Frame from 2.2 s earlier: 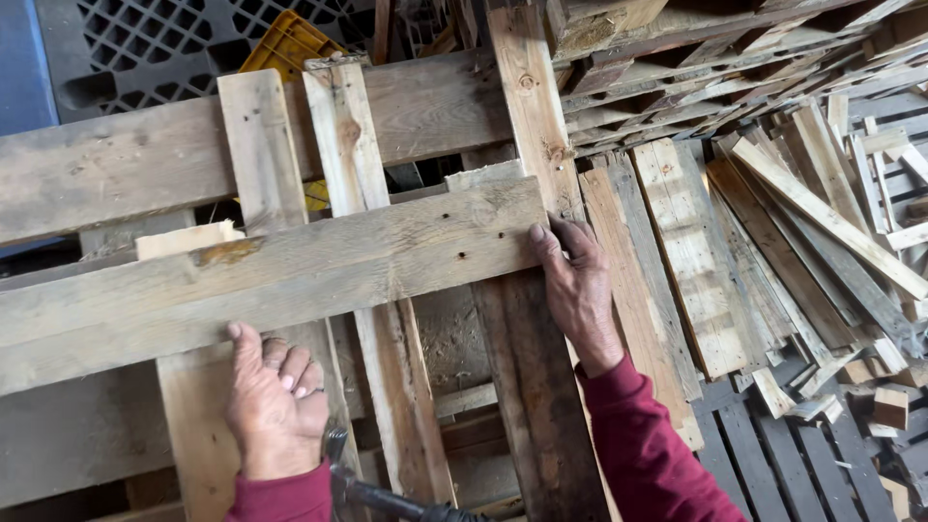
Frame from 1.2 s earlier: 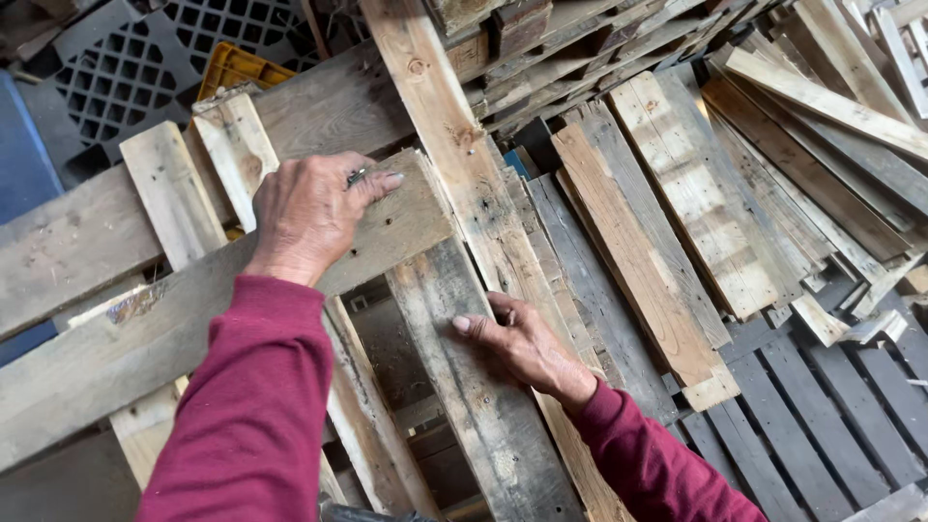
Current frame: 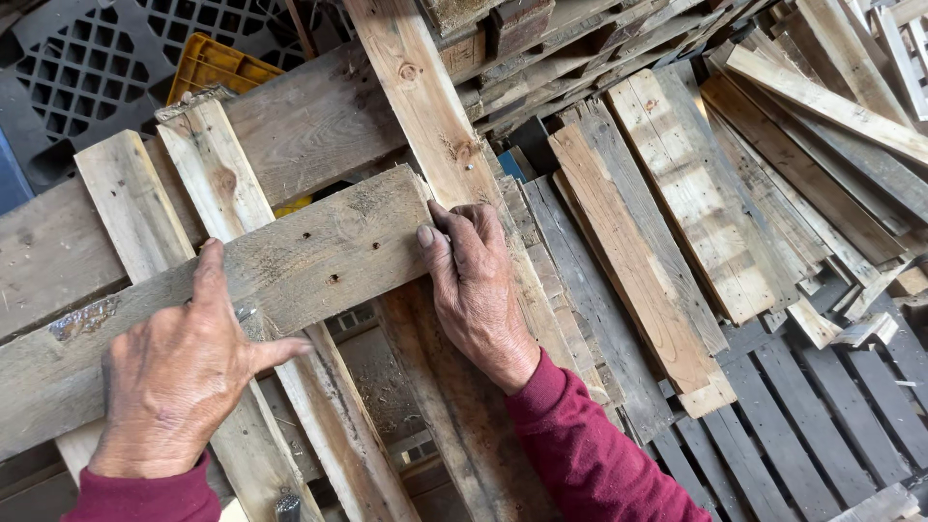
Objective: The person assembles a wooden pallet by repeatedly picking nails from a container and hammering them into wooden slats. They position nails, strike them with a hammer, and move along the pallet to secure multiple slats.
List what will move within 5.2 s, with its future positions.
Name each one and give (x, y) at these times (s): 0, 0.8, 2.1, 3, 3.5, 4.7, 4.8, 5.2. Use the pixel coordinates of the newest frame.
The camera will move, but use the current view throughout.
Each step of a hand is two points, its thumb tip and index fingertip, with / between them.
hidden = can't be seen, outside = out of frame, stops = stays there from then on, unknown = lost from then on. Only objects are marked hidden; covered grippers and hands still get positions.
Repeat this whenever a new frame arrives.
long weathered wooden slat: (225, 302) (201, 308) (130, 317) stops
claw hammer with black grip: (290, 509) (290, 509) (290, 509) (290, 509) outside (584, 245) (589, 241) (569, 230)
handful of dark nails: hidden (337, 196) (321, 262) outside (258, 509) (371, 162) (370, 158) (378, 144)
single steel nail: hidden hidden hidden hidden outside (396, 152) (397, 152) (410, 141)
left hand: (302, 350)/(216, 234) (400, 223)/(365, 193) (291, 206)/(333, 224) outside outside/(284, 508) (415, 152)/(414, 143) (418, 152)/(415, 141) (426, 140)/(423, 134)
right hand: (425, 234)/(432, 210) (427, 277)/(438, 232) (437, 307)/(443, 251) outside outside (594, 368)/(592, 328) (602, 370)/(593, 327) (583, 336)/(582, 327)

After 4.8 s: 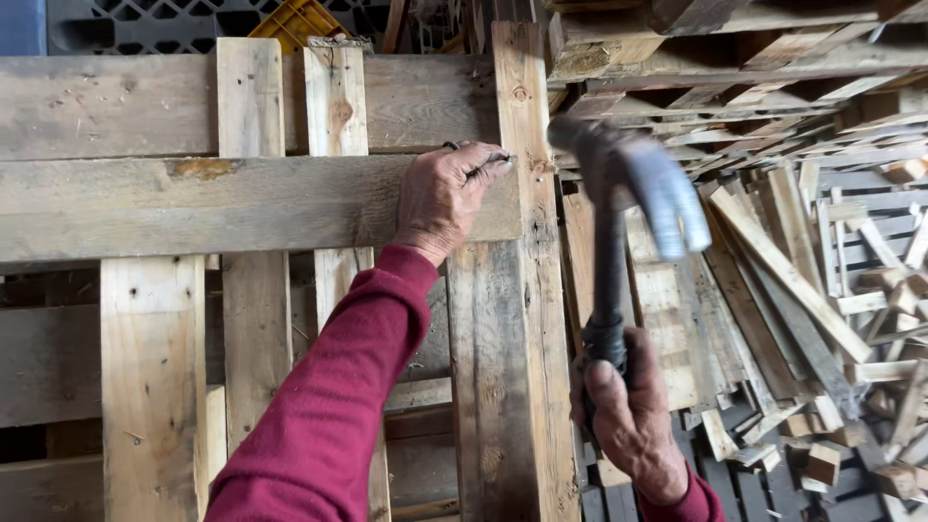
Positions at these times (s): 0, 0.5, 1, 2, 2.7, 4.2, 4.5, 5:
claw hammer with black grip: (608, 273) (596, 260) (576, 257) (868, 287) (592, 229) (446, 204) (463, 269) (408, 240)
handful of dark nails: (464, 157) (469, 150) (418, 139) (398, 141) (402, 130) outside outside outside
left hand: (503, 166)/(501, 158) (505, 161)/(506, 156) (428, 116)/(429, 130) (403, 123)/(394, 116) (415, 113)/(410, 125) (234, 521)/(254, 504) (270, 501)/(289, 487) outside
right hand: (591, 366)/(588, 338) (586, 337)/(580, 335) (595, 326)/(593, 331) (691, 319)/(655, 303) (600, 295)/(598, 316) (466, 240)/(475, 261) (436, 242)/(455, 257) (440, 287)/(456, 300)

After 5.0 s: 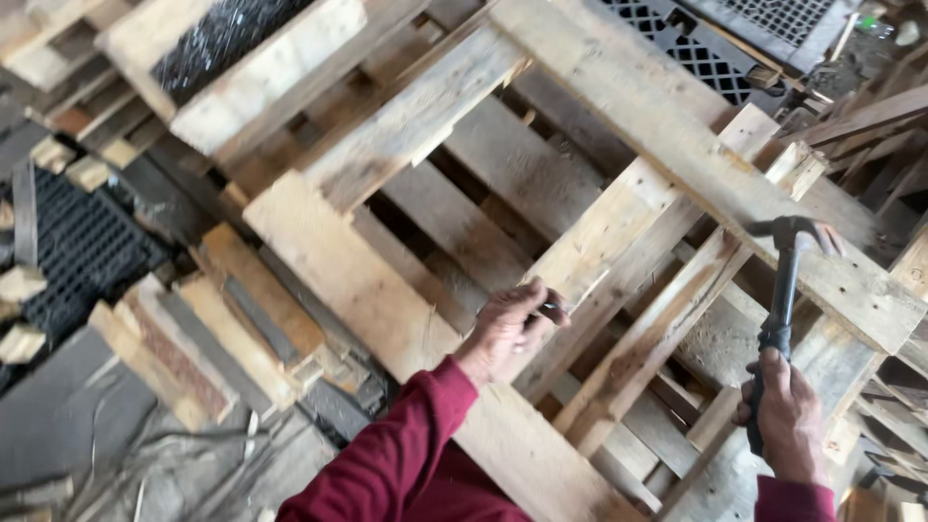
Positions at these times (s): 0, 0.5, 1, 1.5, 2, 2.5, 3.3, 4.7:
long weathered wooden slat: (703, 167) (703, 167) (703, 167) (703, 167) (703, 167) (657, 148) (652, 142) (605, 83)
claw hammer with black grip: (780, 312) (737, 291) (568, 157) (572, 66) (572, 78) (545, 213) (525, 169) (621, 86)
handful of dark nails: (545, 307) (478, 28) (507, 18) (511, 17) (514, 25) (525, 7) (546, 21) (524, 23)
single steel nail: hidden hidden outside (531, 3) (534, 18) (524, 2) stops
left hand: (545, 290)/(555, 297) (497, 26)/(501, 28) (533, 21)/(532, 20) (538, 27)/(535, 31) (538, 38)/(534, 41) (534, 24)/(522, 22) (547, 36)/(545, 41) (537, 30)/(545, 33)
right hand: (773, 354)/(752, 371) (694, 339)/(689, 348) (546, 183)/(547, 201) (546, 107)/(551, 127) (567, 106)/(564, 132) (540, 242)/(509, 251) (529, 201)/(497, 203) (631, 100)/(600, 130)

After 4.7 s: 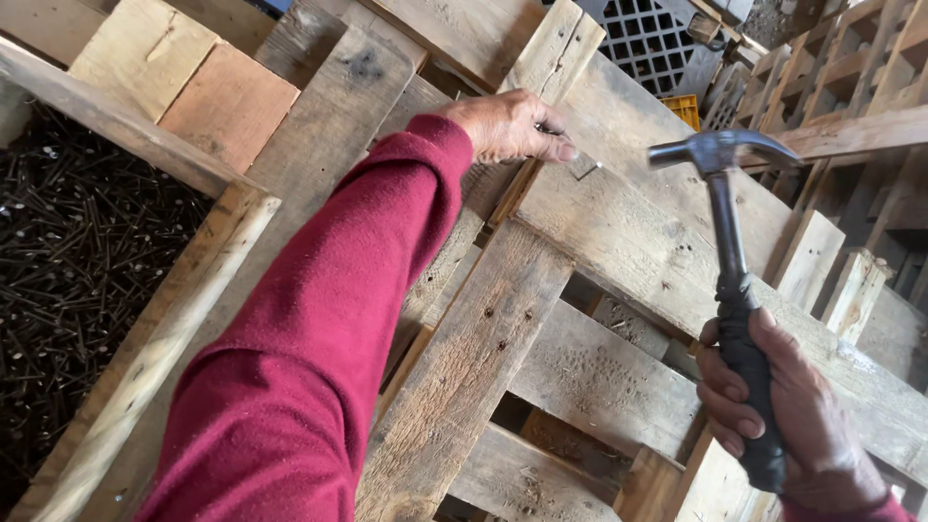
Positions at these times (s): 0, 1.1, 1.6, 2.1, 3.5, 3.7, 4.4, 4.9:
long weathered wooden slat: (725, 297) (784, 353) (899, 430) stops
claw hammer with black grip: (734, 283) (614, 315) (608, 302) (913, 308) (895, 275) (617, 282) (634, 338) (618, 338)
handful of dark nails: (542, 128) (523, 129) (490, 124) (485, 129) (478, 133) (462, 146) (459, 212) (485, 263)
left hand: (577, 159)/(568, 132) (564, 149)/(535, 139) (494, 110)/(492, 137) (496, 124)/(485, 137) (492, 129)/(477, 138) (477, 141)/(466, 139) (459, 192)/(468, 174) (483, 243)/(508, 244)
right hand: (762, 322)/(712, 350) (599, 368)/(592, 371) (597, 366)/(586, 365) (816, 380)/(751, 372) (738, 360)/(705, 335) (638, 326)/(621, 334) (631, 397)/(612, 405) (612, 399)/(594, 392)

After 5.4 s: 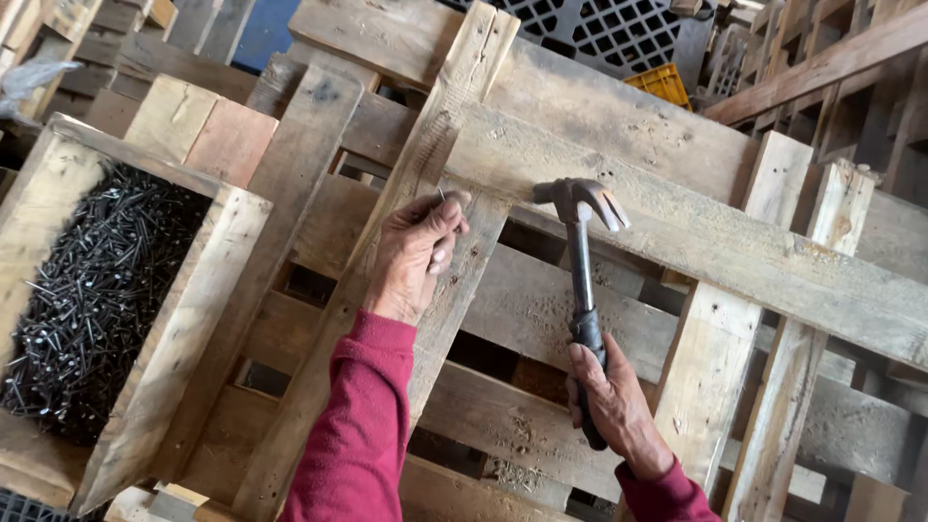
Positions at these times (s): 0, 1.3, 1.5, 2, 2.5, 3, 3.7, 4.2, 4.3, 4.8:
claw hammer with black grip: (583, 290) (579, 288) (592, 270) (790, 309) outside (651, 174) (571, 110) (545, 144) (548, 137) (557, 118)
handful of dark nails: (435, 225) (428, 165) (433, 160) (399, 158) (397, 164) (398, 159) (403, 149) (407, 147) (408, 147) (379, 176)
single steel nail: (442, 194) (462, 146) (469, 151) stops
left hand: (450, 207)/(460, 204) (470, 151)/(466, 140) (475, 158)/(473, 144) (404, 142)/(407, 128) (399, 146)/(403, 155) (404, 140)/(398, 149) (409, 138)/(419, 145) (410, 134)/(421, 142) (410, 136)/(420, 145) (390, 165)/(404, 164)
right hand: (577, 351)/(571, 346) (576, 342)/(571, 344) (581, 344)/(574, 340) (694, 335)/(654, 279) outside/(851, 320) (637, 291)/(610, 275) (627, 181)/(644, 121) (633, 191)/(595, 138) (628, 191)/(609, 135) (612, 43)/(605, 76)

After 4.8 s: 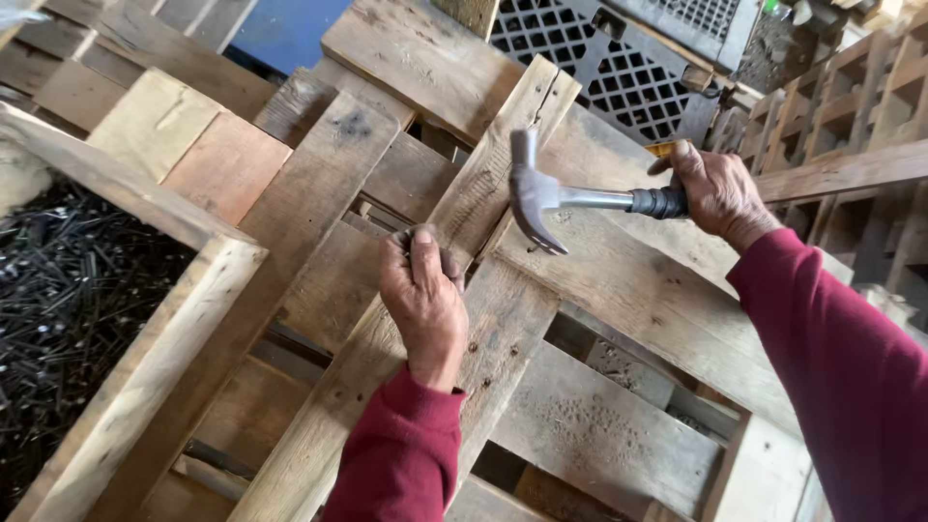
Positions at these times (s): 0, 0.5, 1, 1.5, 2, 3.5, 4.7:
claw hammer with black grip: (602, 199) (656, 231) (646, 399) (624, 392) (852, 388) (673, 418) (645, 417)
handful of dark nails: (410, 241) (449, 269) (447, 255) (486, 231) (477, 225) (484, 179) (520, 245)
left hand: (427, 231)/(441, 231) (442, 221)/(450, 226) (458, 218)/(468, 227) (541, 233)/(530, 222) (516, 222)/(519, 216) (509, 175)/(504, 194) (563, 250)/(559, 249)
right hand: (682, 140)/(658, 165) (722, 273)/(722, 295) (638, 479)/(628, 456) (611, 479)/(606, 458) (776, 515)/(739, 485) (662, 494)/(632, 492) (630, 483)/(610, 485)

